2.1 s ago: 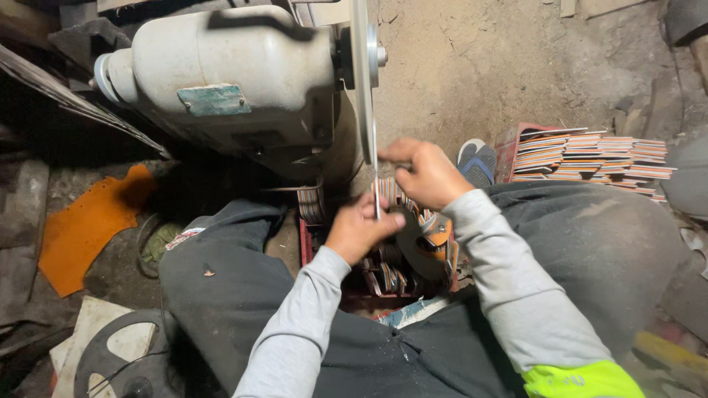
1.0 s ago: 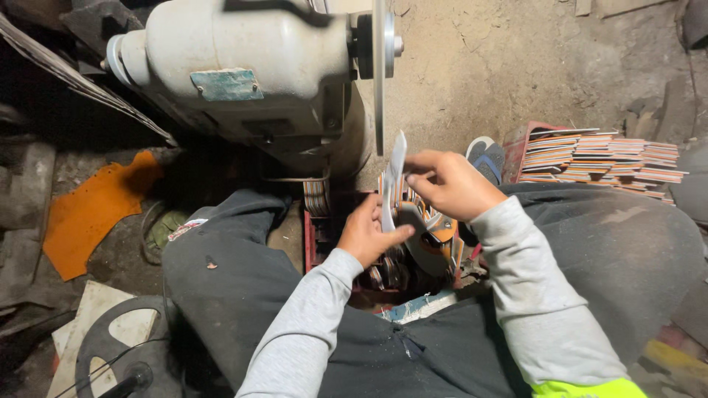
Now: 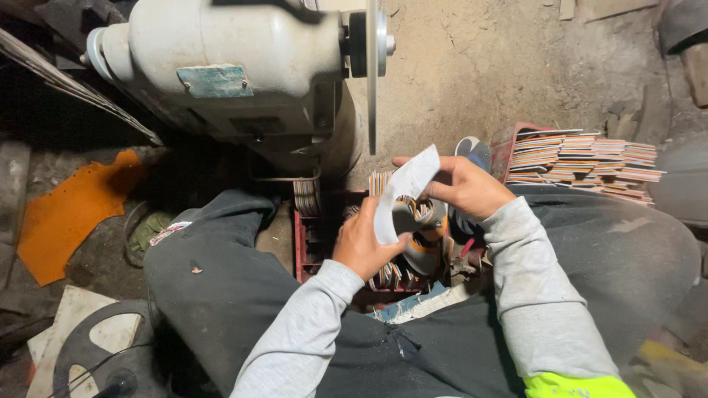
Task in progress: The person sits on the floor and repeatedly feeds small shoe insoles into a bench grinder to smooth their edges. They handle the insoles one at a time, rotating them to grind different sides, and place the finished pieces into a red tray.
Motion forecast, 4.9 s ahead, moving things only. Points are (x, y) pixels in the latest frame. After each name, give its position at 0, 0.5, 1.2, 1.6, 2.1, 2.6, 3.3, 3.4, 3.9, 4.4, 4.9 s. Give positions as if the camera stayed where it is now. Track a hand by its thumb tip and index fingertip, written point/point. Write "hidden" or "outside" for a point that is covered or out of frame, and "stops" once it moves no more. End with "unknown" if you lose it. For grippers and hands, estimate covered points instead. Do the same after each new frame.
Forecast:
curved grey insole piece: (403, 186) (427, 193) hidden hidden hidden hidden hidden hidden hidden hidden hidden
stack of curved grey and orange insole pieces: hidden hidden (432, 181) (436, 178) (432, 176) (374, 183) (323, 243) (317, 244) (335, 257) (355, 261) (366, 272)
left hand: (410, 238)/(384, 199) (397, 245)/(381, 216) (392, 244)/(378, 225) (391, 244)/(375, 226) (391, 241)/(376, 224) (348, 184)/(351, 187) (291, 209)/(305, 205) (289, 210)/(305, 206) (331, 234)/(324, 219) (356, 248)/(347, 232) (365, 286)/(362, 264)
right hand: (416, 192)/(397, 172) (434, 189)/(441, 181) (424, 202)/(454, 188) (433, 194)/(459, 185) (434, 195)/(455, 181) (392, 209)/(402, 191) (328, 271)/(320, 227) (326, 274)/(318, 227) (356, 245)/(357, 206) (377, 231)/(380, 204) (428, 203)/(439, 192)

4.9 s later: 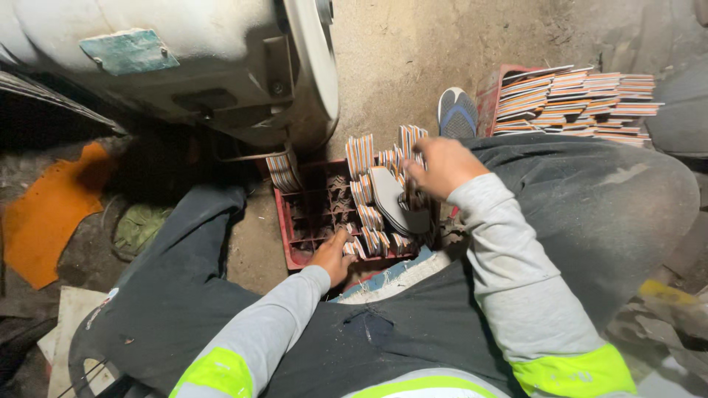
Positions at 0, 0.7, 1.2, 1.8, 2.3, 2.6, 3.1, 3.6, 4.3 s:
curved grey insole piece: (391, 203) (381, 189) (361, 165) (333, 114) (331, 122) (354, 150) (336, 133) (337, 124) (334, 112)
left hand: (353, 258)/(348, 236) (362, 259)/(342, 231) (369, 222)/(352, 181) (351, 166)/(348, 145) (356, 190)/(350, 163) (354, 203)/(339, 171) (358, 199)/(353, 170) (358, 189)/(352, 158) (351, 172)/(351, 152)
right hand: (404, 165)/(416, 152) (397, 209)/(397, 206) (364, 192)/(365, 191) (354, 120)/(335, 83) (370, 140)/(336, 103) (379, 143)/(356, 122) (362, 140)/(338, 111) (354, 134)/(337, 102) (355, 125)/(334, 83)

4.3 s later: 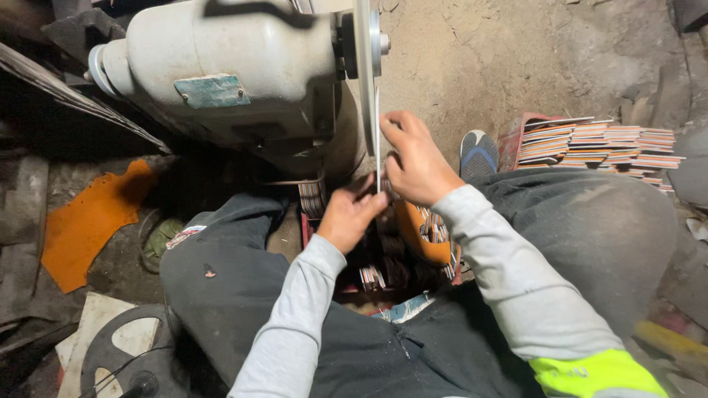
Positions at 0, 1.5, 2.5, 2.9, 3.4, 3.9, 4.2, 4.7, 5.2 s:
curved grey insole piece: (377, 144) (376, 156) (375, 157) (404, 210) (387, 161) (371, 150) (381, 182) (373, 161) (381, 157)
left hand: (385, 198)/(385, 179) (382, 210)/(391, 194) (384, 215)/(390, 200) (428, 254)/(405, 230) (397, 209)/(393, 186) (379, 190)/(385, 177) (391, 221)/(382, 199) (382, 198)/(390, 186) (395, 202)/(395, 189)
right hand: (395, 156)/(379, 119) (390, 177)/(379, 128) (390, 182)/(377, 135) (422, 207)/(407, 178) (415, 139)/(395, 136) (397, 152)/(374, 124) (413, 176)/(390, 166) (398, 153)/(376, 129) (403, 154)/(389, 140)

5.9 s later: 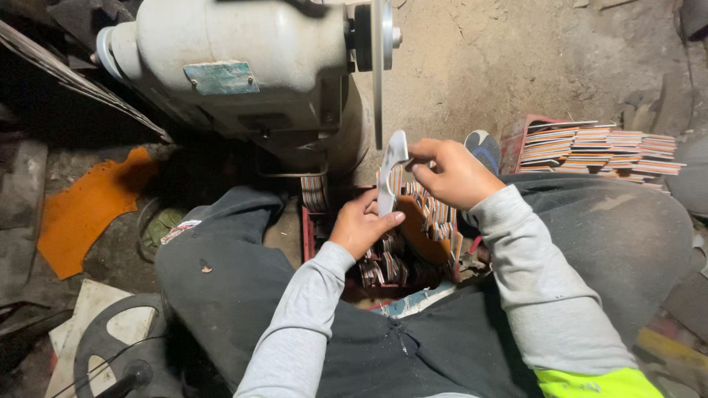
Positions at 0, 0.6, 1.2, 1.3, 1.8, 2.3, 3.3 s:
curved grey insole piece: (389, 172) (388, 179) (383, 165) (387, 186) (406, 182) (396, 147) (392, 198)
left hand: (400, 217)/(394, 199) (397, 219)/(393, 197) (394, 210)/(393, 191) (394, 225)/(385, 198) (388, 205)/(359, 174) (406, 202)/(400, 173) (415, 252)/(391, 241)
right hand: (418, 171)/(402, 155) (417, 175)/(397, 160) (415, 163)/(388, 138) (428, 176)/(401, 170) (426, 183)/(424, 179) (409, 158)/(399, 137) (401, 202)/(403, 201)

